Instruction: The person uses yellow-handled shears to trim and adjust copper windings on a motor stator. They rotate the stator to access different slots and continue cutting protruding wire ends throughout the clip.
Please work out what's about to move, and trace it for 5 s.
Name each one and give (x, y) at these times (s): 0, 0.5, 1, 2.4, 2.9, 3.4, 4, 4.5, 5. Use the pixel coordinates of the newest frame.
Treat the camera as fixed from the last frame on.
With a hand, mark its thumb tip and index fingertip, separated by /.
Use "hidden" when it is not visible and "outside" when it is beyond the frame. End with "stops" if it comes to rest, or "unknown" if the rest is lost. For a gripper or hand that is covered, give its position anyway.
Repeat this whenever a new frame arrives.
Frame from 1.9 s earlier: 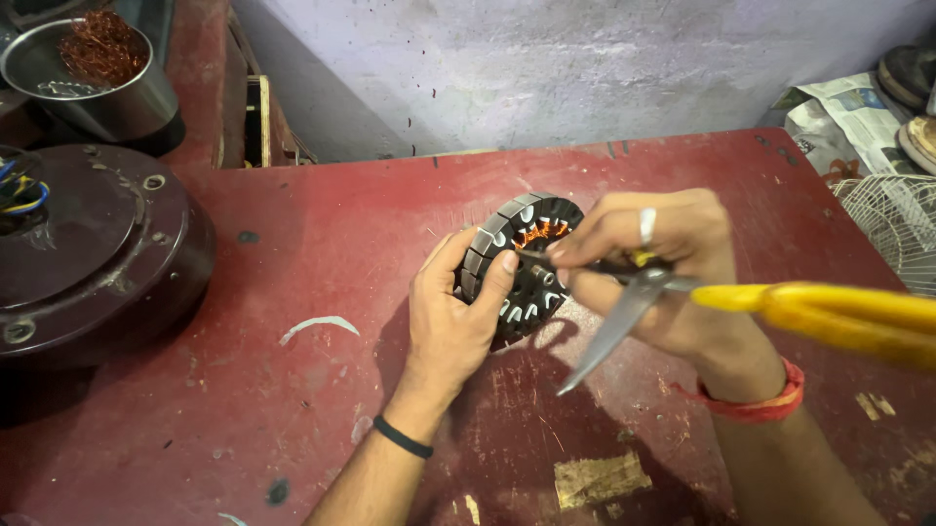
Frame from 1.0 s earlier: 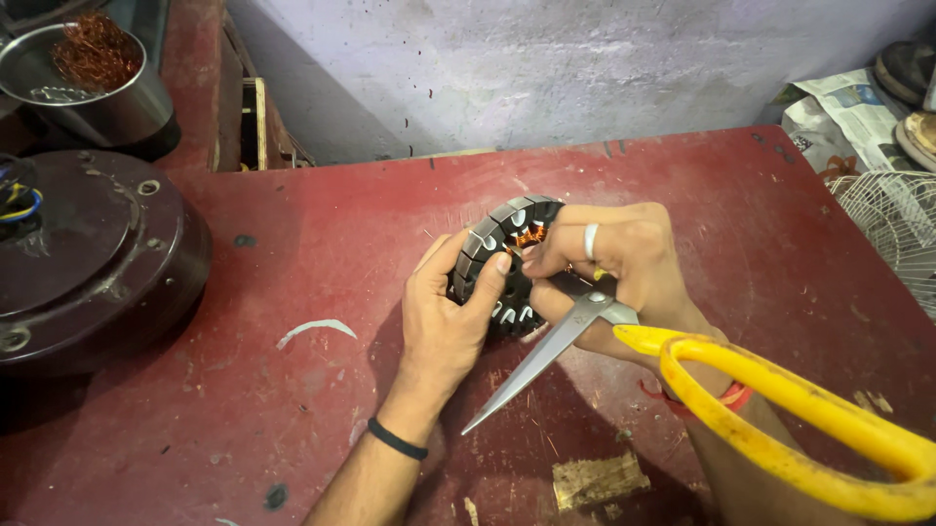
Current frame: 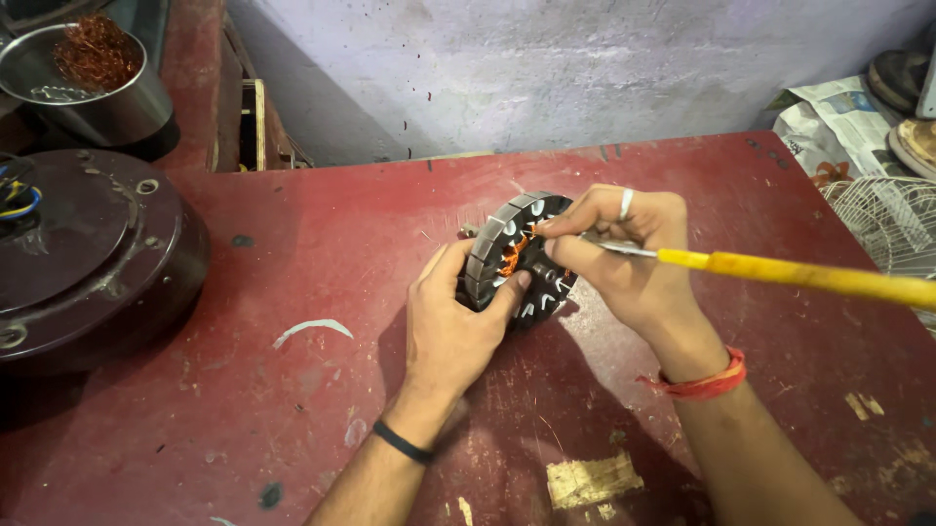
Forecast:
black motor stator with copper windings: (521, 259) (511, 271) (510, 271) (514, 269) (513, 272) (515, 271) (508, 272) stops
yellow-handled shears: (638, 251) (676, 250) (648, 273) (597, 289) (670, 263) (667, 259) (629, 304) (625, 304) (614, 314)
left hand: (524, 274)/(496, 248) (512, 272)/(484, 236) (511, 267)/(495, 234) (514, 267)/(499, 238) (511, 267)/(503, 242) (511, 267)/(500, 240) (503, 270)/(495, 240) stops
right hand: (559, 242)/(550, 232) (579, 249)/(574, 242) (575, 262)/(577, 257) (534, 265)/(535, 256) (581, 249)/(581, 240) (582, 249)/(580, 246) (553, 289)/(556, 281) (548, 297)/(558, 287) (548, 287)/(545, 277)

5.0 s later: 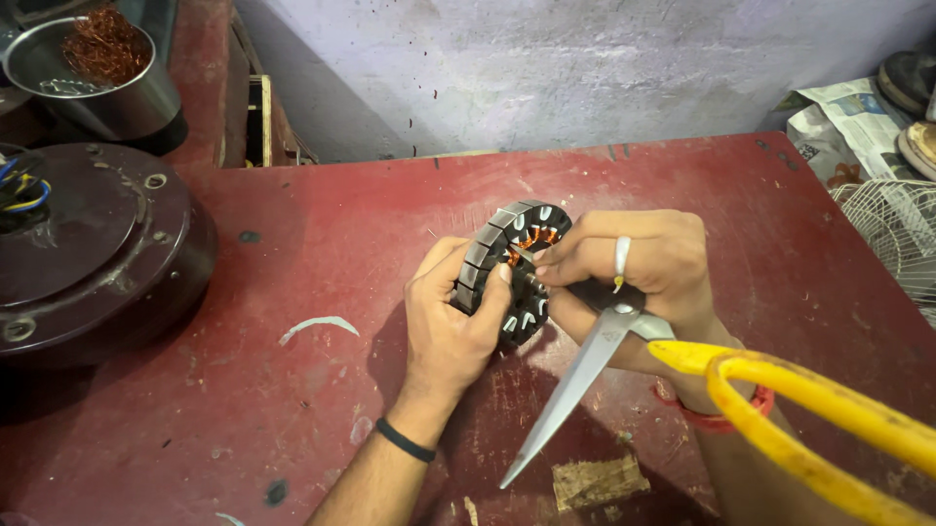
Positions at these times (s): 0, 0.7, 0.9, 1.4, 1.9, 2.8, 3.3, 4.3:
black motor stator with copper windings: (513, 270) (512, 271) (511, 270) (519, 264) (522, 265) (516, 251) (528, 270) (437, 250)
yellow-handled shears: (623, 314) (592, 340) (593, 328) (662, 288) (653, 290) (643, 255) (727, 289) (887, 239)
left hand: (502, 269)/(501, 251) (503, 266)/(503, 251) (502, 265)/(504, 250) (510, 281)/(493, 230) (519, 274)/(502, 243) (510, 270)/(492, 235) (526, 277)/(494, 249) (376, 242)/(383, 233)
right hand: (556, 286)/(553, 275) (536, 303)/(541, 291) (541, 299)/(544, 290) (578, 258)/(572, 258) (576, 271)/(574, 264) (567, 261)/(564, 258) (719, 281)/(733, 274) (649, 288)/(653, 278)

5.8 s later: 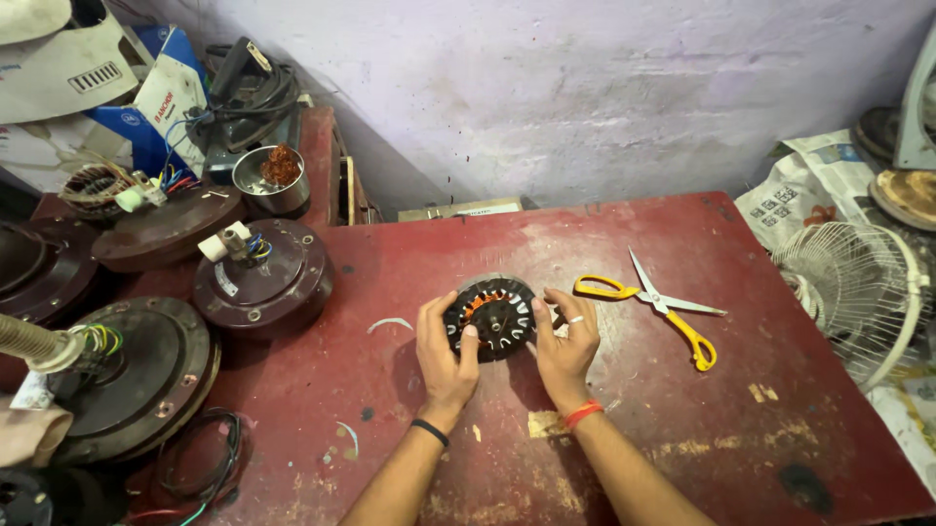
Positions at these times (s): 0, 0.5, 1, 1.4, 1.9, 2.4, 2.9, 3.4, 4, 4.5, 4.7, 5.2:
black motor stator with copper windings: (493, 319) (502, 317) (509, 327) (505, 328) (504, 331) (503, 331) (508, 334) (510, 334) (518, 327) (520, 334) (523, 340) (528, 339)
left hand: (469, 325)/(452, 294) (501, 300)/(503, 273) (510, 321)/(525, 285) (493, 316)/(504, 262) (487, 318)/(512, 283) (502, 308)/(509, 293) (500, 313)/(505, 308) (515, 314)/(513, 294) (511, 307)/(515, 296) (521, 326)/(519, 302) (522, 324)/(531, 295) (518, 330)/(531, 306)
right hand: (539, 304)/(548, 293) (478, 357)/(469, 359) (521, 342)/(520, 353) (515, 283)/(519, 280) (521, 278)/(528, 278) (517, 326)/(517, 318) (511, 368)/(505, 369) (484, 470)/(487, 471) (512, 335)/(501, 342) (518, 372)/(517, 371) (548, 309)/(549, 305) (547, 298)/(545, 298)

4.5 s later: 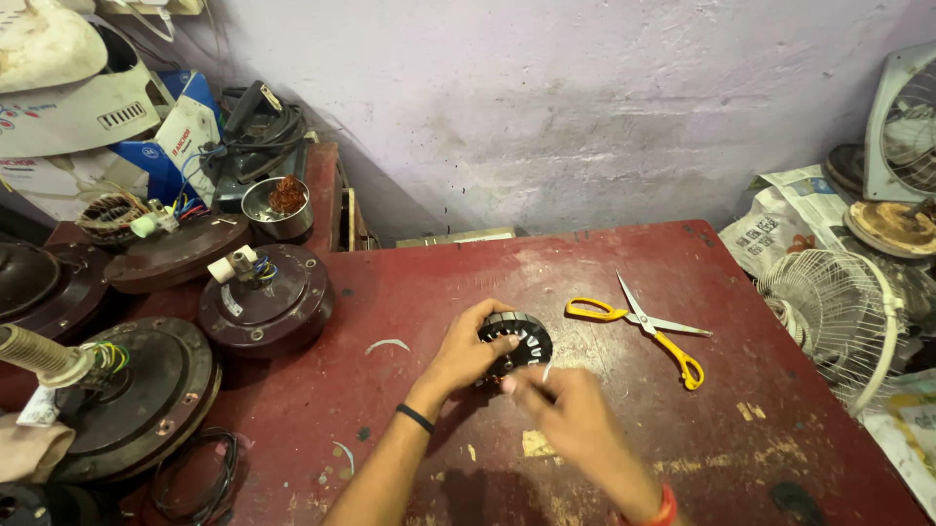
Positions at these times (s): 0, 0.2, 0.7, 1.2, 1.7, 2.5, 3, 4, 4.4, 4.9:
black motor stator with copper windings: (513, 349) (516, 355) (520, 354) (514, 353) (501, 352) (486, 350) stops
left hand: (514, 341)/(512, 318) (514, 340)/(522, 311) (510, 345)/(522, 322) (509, 331)/(506, 321) (484, 323)/(496, 313) (480, 302)/(478, 311) (475, 302)/(472, 314) (466, 308)/(462, 318) (478, 304)/(473, 308) (475, 314)/(466, 310)
right hand: (510, 387)/(510, 386) (538, 325)/(540, 321) (538, 313)/(537, 313) (531, 358)/(528, 353) (514, 341)/(516, 337) (489, 335)/(490, 324) (486, 332)/(488, 323) (488, 330)/(491, 326) (485, 332)/(489, 320) (496, 329)/(497, 321)

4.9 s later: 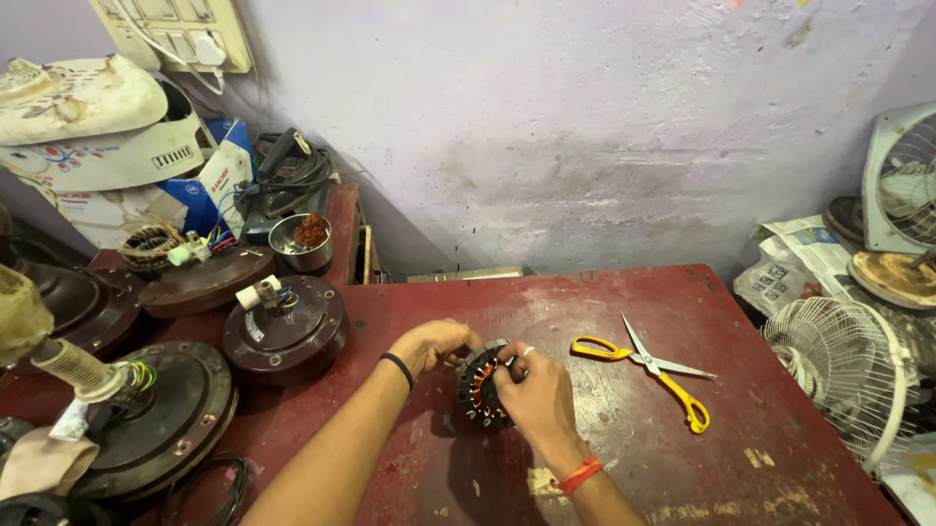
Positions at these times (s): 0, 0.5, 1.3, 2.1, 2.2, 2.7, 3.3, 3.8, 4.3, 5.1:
black motor stator with copper windings: (491, 383) (490, 383) (502, 385) (502, 388) (504, 390) (506, 389) (504, 389) (514, 396) (528, 402) (516, 391)
left hand: (481, 351)/(473, 346) (482, 353)/(473, 350) (495, 370)/(487, 344) (502, 369)/(491, 348) (504, 370)/(492, 349) (508, 373)/(497, 350) (511, 368)/(496, 353) (525, 392)/(518, 371) (536, 400)/(528, 370) (512, 381)/(509, 365)
right hand: (502, 366)/(503, 359) (502, 371)/(502, 363) (517, 382)/(518, 377) (532, 463)/(517, 448) (550, 452)/(538, 432) (558, 491)/(532, 475) (518, 392)/(531, 378) (534, 393)/(532, 389) (545, 373)/(546, 371) (554, 397)/(552, 397)

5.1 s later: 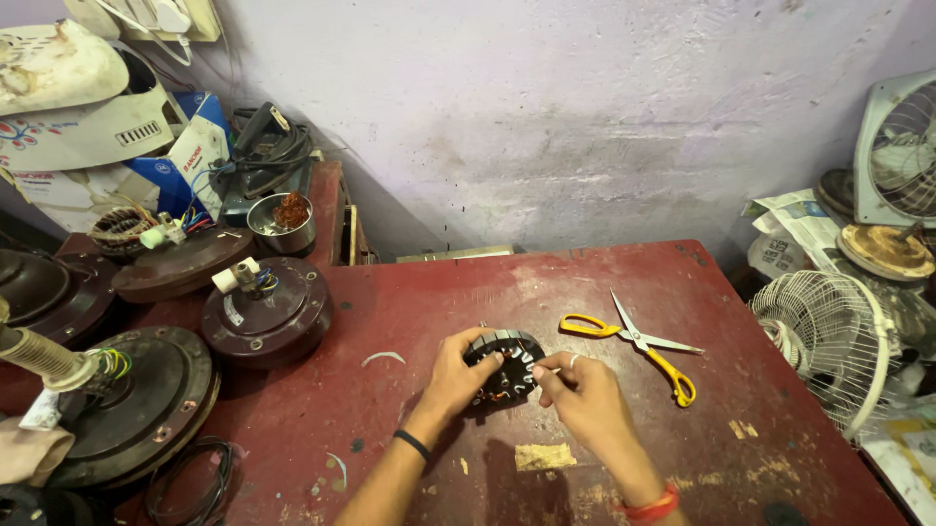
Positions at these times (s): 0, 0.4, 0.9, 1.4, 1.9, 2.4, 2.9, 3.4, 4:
right hand: (540, 373)/(538, 373) (529, 360)/(530, 369) (504, 415)/(511, 426) (472, 474)/(473, 458) (521, 445)/(523, 440) (494, 387)/(493, 391) (510, 413)/(504, 413) (512, 354)/(511, 357) (517, 397)/(512, 396)

